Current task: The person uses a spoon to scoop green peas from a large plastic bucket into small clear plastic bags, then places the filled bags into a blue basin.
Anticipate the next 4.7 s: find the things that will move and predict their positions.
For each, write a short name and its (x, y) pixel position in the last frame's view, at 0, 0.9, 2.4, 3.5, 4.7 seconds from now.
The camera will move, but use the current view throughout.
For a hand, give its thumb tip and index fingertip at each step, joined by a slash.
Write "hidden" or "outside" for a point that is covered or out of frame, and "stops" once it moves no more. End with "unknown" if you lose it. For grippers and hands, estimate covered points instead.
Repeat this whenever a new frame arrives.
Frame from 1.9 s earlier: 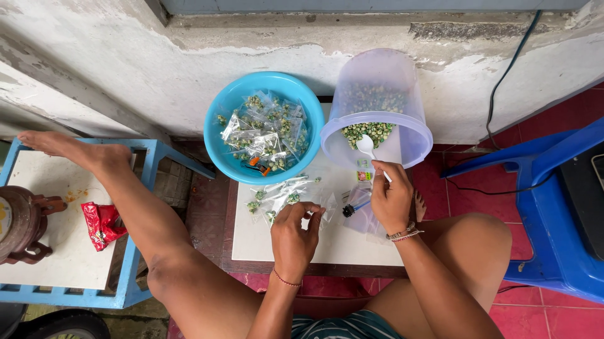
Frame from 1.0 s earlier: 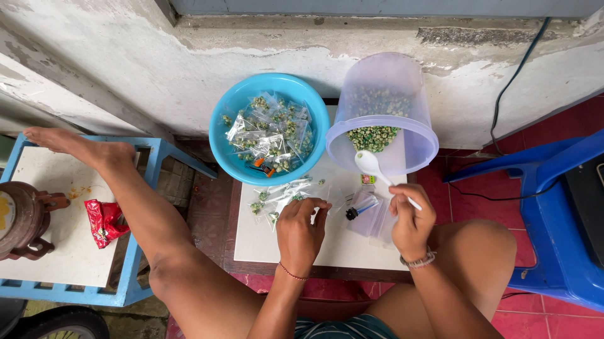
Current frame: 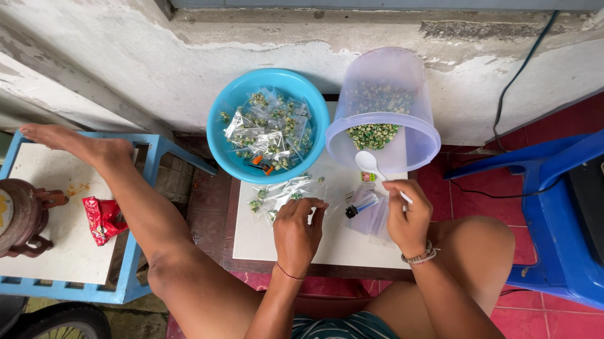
white plastic spoon: (381, 175) (382, 159) (378, 195) (380, 167) (380, 190)
small clear plastic bag: (333, 204) (335, 207) (336, 205) (331, 217) (332, 202)
right hand: (396, 190)/(385, 185) (393, 173)/(385, 165) (399, 213)/(384, 212) (395, 181)/(385, 172) (402, 198)/(389, 199)

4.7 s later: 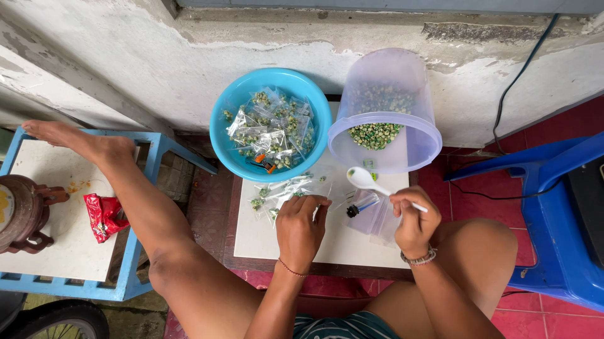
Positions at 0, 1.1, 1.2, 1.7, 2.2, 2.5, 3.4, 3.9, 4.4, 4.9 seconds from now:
white plastic spoon: (382, 189) (372, 203) (371, 205) (367, 208) (397, 174) (394, 174) (395, 177) (390, 175) (389, 175) (383, 172)
small clear plastic bag: (335, 201) (332, 199) (332, 199) (335, 202) (320, 205) (311, 204) (309, 202) (312, 200) (314, 217) (271, 233)
left hand: (326, 202)/(326, 206) (329, 204)/(327, 209) (330, 204)/(327, 209) (330, 205)/(328, 210) (308, 201)/(303, 201) (297, 202)/(301, 201) (306, 195)/(299, 196) (311, 200)/(302, 192) (312, 209)/(305, 200) (277, 236)/(278, 234)
right hand: (404, 198)/(391, 198) (391, 216)/(378, 217) (390, 218)/(377, 221) (390, 226)/(375, 226) (419, 187)/(406, 188) (415, 186)/(403, 185) (415, 188)/(404, 187) (411, 187)/(400, 186) (407, 186)/(396, 185) (401, 188)/(389, 184)

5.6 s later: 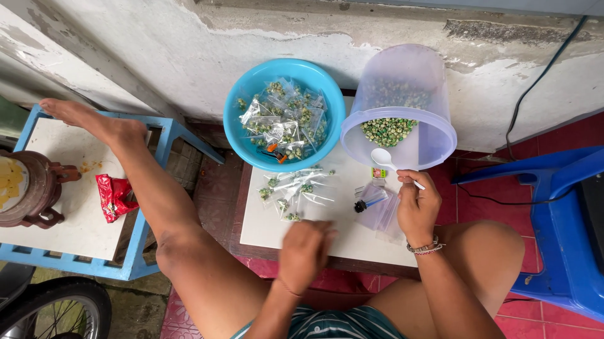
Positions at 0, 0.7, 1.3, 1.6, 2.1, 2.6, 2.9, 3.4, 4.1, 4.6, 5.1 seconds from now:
white plastic spoon: (394, 168) (398, 169) (396, 163) (395, 161) (396, 163) (395, 162) (395, 161) (396, 164) (396, 180) (397, 178) (398, 175)
small clear plastic bag: hidden hidden (372, 208) (374, 214) (368, 214) (372, 223) (374, 220) (347, 213) (351, 198) (357, 198) (356, 197)
left hand: (333, 231)/(330, 223) (362, 220)/(360, 223) (364, 209)/(365, 202) (366, 215)/(372, 212) (364, 218)/(372, 208) (378, 232)/(369, 213) (368, 221)/(367, 217) (353, 214)/(347, 201) (348, 202)/(338, 204) (352, 198)/(353, 199) (344, 207)/(352, 195)
right hand: (410, 180)/(399, 175) (413, 180)/(402, 174) (409, 176)/(400, 168) (408, 175)/(398, 167) (411, 175)/(400, 169) (409, 174)/(399, 169) (409, 174)/(399, 170) (410, 176)/(400, 172) (420, 193)/(407, 192) (420, 191)/(408, 189) (420, 189)/(407, 186)

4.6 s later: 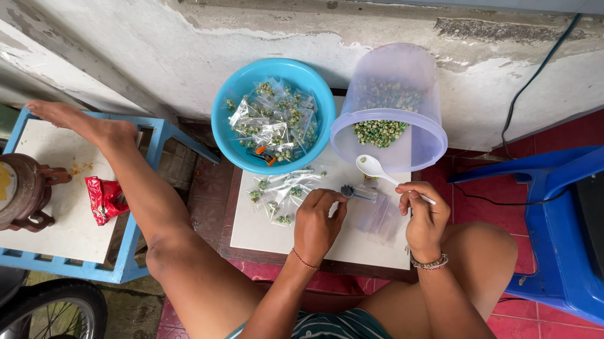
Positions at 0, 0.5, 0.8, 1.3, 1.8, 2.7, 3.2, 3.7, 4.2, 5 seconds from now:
white plastic spoon: (390, 179) (390, 176) (390, 176) (390, 183) (386, 189) (382, 191) (384, 190) (380, 197) (378, 198) (368, 204)
small clear plastic bag: (348, 200) (349, 199) (350, 198) (341, 188) (338, 187) (341, 195) (343, 195) (352, 201) (348, 195) (347, 199)
left hand: (344, 200)/(344, 201) (337, 209)/(344, 196) (340, 197)/(345, 199) (335, 191)/(334, 195) (338, 190)/(336, 192) (334, 197)/(334, 200) (336, 198)/(338, 199) (342, 199)/(346, 194) (345, 198)/(342, 177) (351, 206)/(343, 173)
right hand: (413, 193)/(401, 190) (412, 190)/(400, 187) (412, 190)/(401, 188) (415, 197)/(403, 194) (410, 200)/(397, 198) (407, 202)/(394, 201) (406, 203)/(392, 202) (402, 210)/(389, 211) (401, 212)/(387, 215) (389, 224)/(374, 224)

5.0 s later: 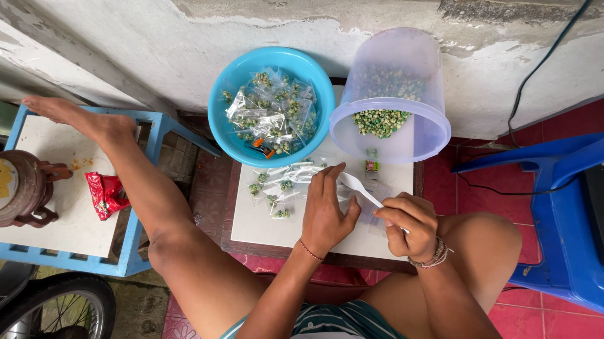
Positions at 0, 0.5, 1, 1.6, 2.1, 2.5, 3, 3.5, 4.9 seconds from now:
white plastic spoon: (369, 196) (377, 199) (404, 163) (398, 155) (400, 159) (394, 172) (399, 188) (397, 190) (396, 201)
small clear plastic bag: (347, 191) (348, 193) (357, 199) (353, 209) (346, 211) (346, 208) (349, 192) (356, 197) (353, 200)
left hand: (352, 198)/(344, 164) (352, 195)/(344, 170) (365, 206)/(353, 182) (349, 220)/(362, 204) (346, 222)/(350, 199) (352, 210)/(341, 199) (344, 195)/(348, 191) (349, 198)/(344, 197) (356, 200)/(352, 200)
right hand: (391, 216)/(376, 216) (400, 217)/(384, 217) (422, 176)/(410, 172) (411, 167)/(401, 160) (419, 174)/(408, 168) (418, 185)/(405, 184) (425, 199)/(412, 200) (424, 201)/(411, 202) (414, 216)/(405, 221)

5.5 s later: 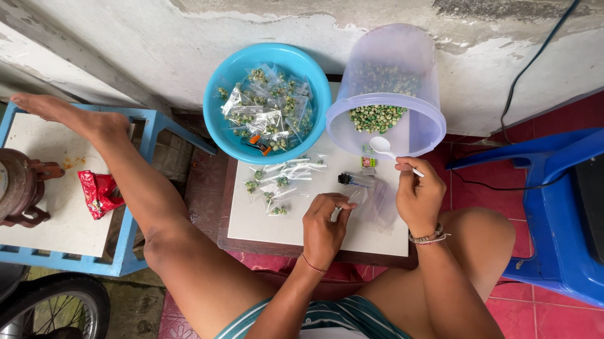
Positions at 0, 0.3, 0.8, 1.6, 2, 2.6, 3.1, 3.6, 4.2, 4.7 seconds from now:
white plastic spoon: (394, 156) (388, 153) (409, 149) (405, 143) (407, 149) (397, 177) (396, 185) (398, 153) (400, 145) (401, 147)
small clear plastic bag: (356, 199) (356, 204) (362, 206) (360, 208) (356, 198) (358, 178) (357, 180) (360, 194) stops
left hand: (353, 204)/(348, 208) (355, 207)/(352, 208) (353, 209)/(356, 210) (350, 212)/(353, 216) (347, 203)/(349, 207) (345, 181)/(349, 184) (343, 183)/(346, 186) (348, 196)/(350, 202) stops
right hand: (409, 167)/(400, 161) (402, 163)/(393, 158) (416, 160)/(408, 155) (414, 158)/(406, 150) (419, 165)/(410, 157) (421, 192)/(408, 191) (417, 202)/(404, 200) (412, 164)/(404, 158) (412, 157)/(403, 151) (413, 164)/(404, 156)

